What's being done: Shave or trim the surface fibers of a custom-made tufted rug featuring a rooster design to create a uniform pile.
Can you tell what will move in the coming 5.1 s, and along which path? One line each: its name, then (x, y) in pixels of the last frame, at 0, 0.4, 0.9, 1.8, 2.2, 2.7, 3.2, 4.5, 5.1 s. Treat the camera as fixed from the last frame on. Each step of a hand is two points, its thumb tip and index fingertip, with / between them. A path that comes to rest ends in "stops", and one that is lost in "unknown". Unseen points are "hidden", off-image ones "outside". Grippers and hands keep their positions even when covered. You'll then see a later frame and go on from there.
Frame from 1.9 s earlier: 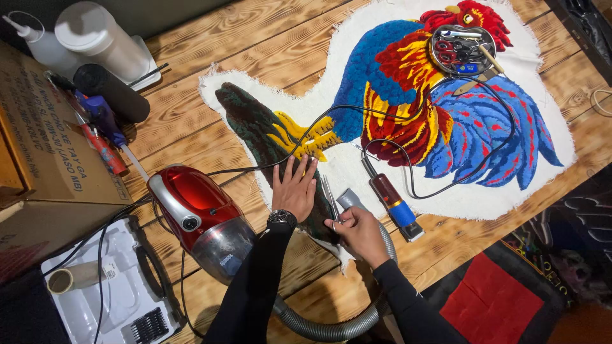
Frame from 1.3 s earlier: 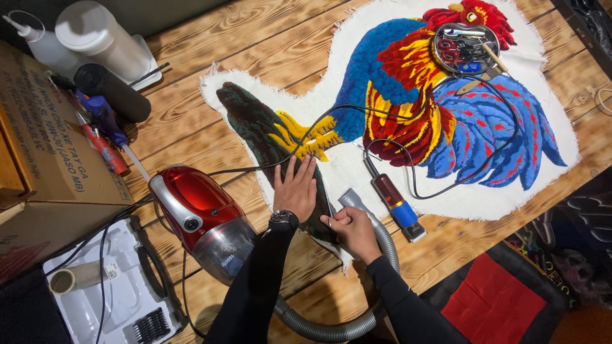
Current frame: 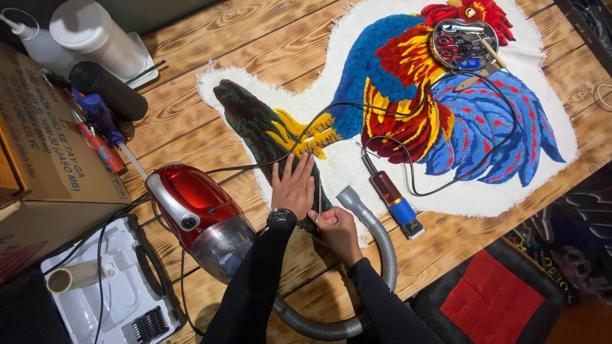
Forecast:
metal scissors: (320, 203) (324, 208) (323, 204) (327, 204) (327, 203) (331, 196) stops
right hand: (312, 213)/(321, 223) (316, 216)/(329, 227) (316, 212)/(327, 220) (321, 215)/(335, 221) (320, 212)/(334, 219) (328, 210)/(341, 217) stops

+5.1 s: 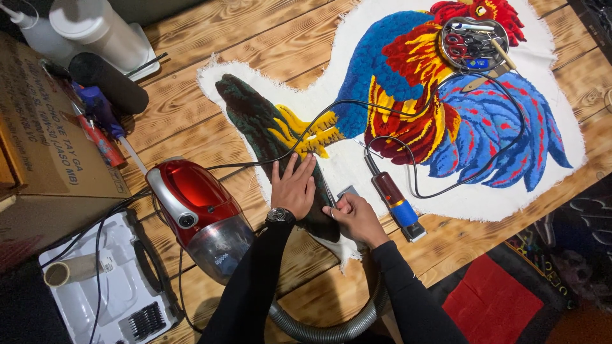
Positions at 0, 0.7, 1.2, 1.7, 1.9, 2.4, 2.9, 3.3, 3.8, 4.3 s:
metal scissors: (329, 196) (330, 196) (355, 189) (363, 184) (349, 166) (351, 161) (351, 173) (352, 174) (345, 171) (385, 165)
grey vacuum hose nozzle: (346, 191) (346, 191) (349, 199) (351, 180) (335, 169) (339, 169) (341, 182) (342, 183) (329, 174) (352, 180)
left hand: (311, 179)/(312, 156) (310, 179)/(312, 156) (311, 179)/(312, 155) (320, 184)/(312, 153) (325, 187)/(311, 152) (327, 187)/(311, 151) (327, 188)/(308, 150) (320, 183)/(308, 150) stops
right hand: (326, 210)/(341, 215) (326, 210)/(342, 214) (354, 212)/(371, 201) (363, 204)/(377, 192) (352, 182)/(359, 169) (361, 181)/(364, 169) (364, 191)/(364, 179) (367, 191)/(366, 181) (352, 189)/(353, 176) (374, 182)/(387, 180)

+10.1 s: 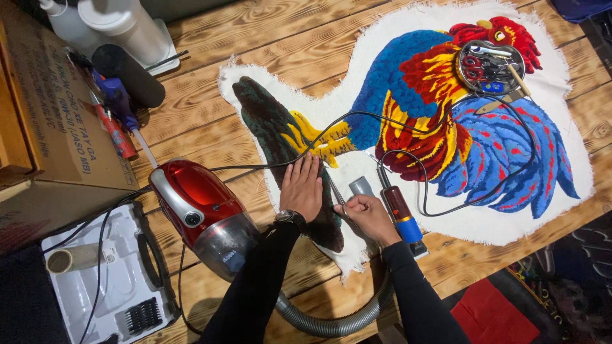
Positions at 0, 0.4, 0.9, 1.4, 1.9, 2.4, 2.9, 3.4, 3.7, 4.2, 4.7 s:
metal scissors: (338, 195) (339, 193) (338, 193) (367, 192) (366, 194) (350, 160) (357, 157) (384, 165) (386, 174) (361, 202) (347, 210)
grey vacuum hose nozzle: (361, 186) (361, 186) (361, 186) (361, 190) (359, 195) (336, 174) (341, 176) (363, 169) (358, 176) (350, 176) (350, 176)
left hand: (319, 179)/(314, 155) (319, 179)/(314, 155) (319, 179)/(315, 156) (320, 179)/(314, 156) (324, 179)/(318, 156) (327, 184)/(316, 154) (330, 189)/(314, 152) (340, 197)/(325, 156) (331, 185)/(319, 155) (323, 175)/(305, 150) (321, 174)/(302, 150)
right hand: (338, 208)/(346, 213) (341, 207)/(347, 210) (338, 208)/(346, 211) (365, 207)/(379, 196) (366, 212)/(381, 203) (350, 183)/(366, 173) (358, 184)/(358, 174) (376, 188)/(397, 181) (370, 195)/(389, 200) (357, 217)/(355, 214) (346, 228)/(345, 220)

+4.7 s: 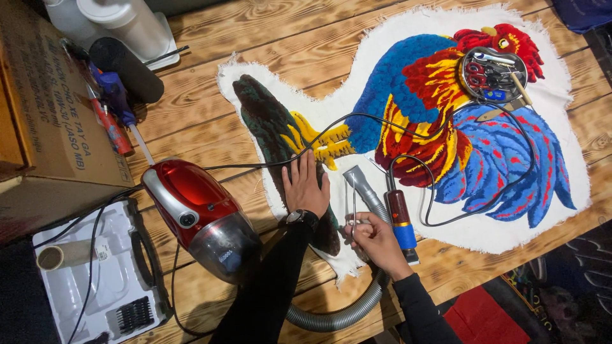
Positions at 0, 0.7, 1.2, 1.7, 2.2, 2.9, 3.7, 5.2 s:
metal scissors: (351, 212) (342, 210) (336, 213) (331, 211) (332, 210) (330, 207) (331, 206) (335, 199)
left hand: (326, 175)/(308, 150) (321, 171)/(303, 150) (314, 172)/(304, 150) stops
right hand: (349, 231)/(348, 222) (343, 231)/(346, 228) (333, 228)/(342, 232) (330, 225)/(336, 229) (333, 224)/(338, 230) (330, 219)/(335, 225) (331, 217)/(335, 223) (335, 212)/(341, 218)

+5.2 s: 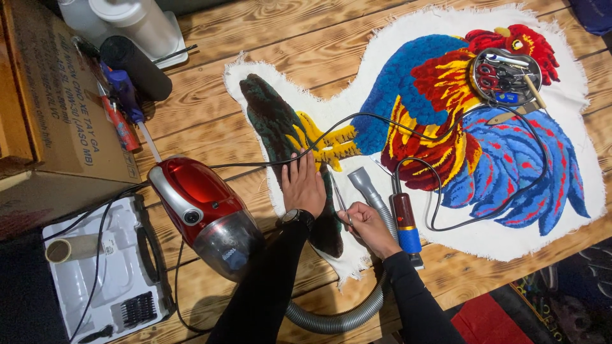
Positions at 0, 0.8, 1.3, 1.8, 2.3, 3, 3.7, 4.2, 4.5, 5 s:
metal scissors: (341, 201) (339, 200) (339, 200) (341, 199) (340, 199) (338, 199) (340, 197) (363, 187) (348, 170) (343, 166)
grey vacuum hose nozzle: (361, 180) (361, 180) (361, 180) (361, 180) (361, 180) (361, 180) (361, 180) (359, 184) (343, 178) (342, 175)
right hand: (341, 213)/(346, 219) (337, 214)/(347, 219) (339, 211)/(347, 218) (341, 212)/(348, 218) (339, 213)/(347, 217) (338, 213)/(347, 217) (340, 213)/(348, 218) (365, 201)/(378, 190) (356, 189)/(364, 175) (358, 180)/(362, 164)

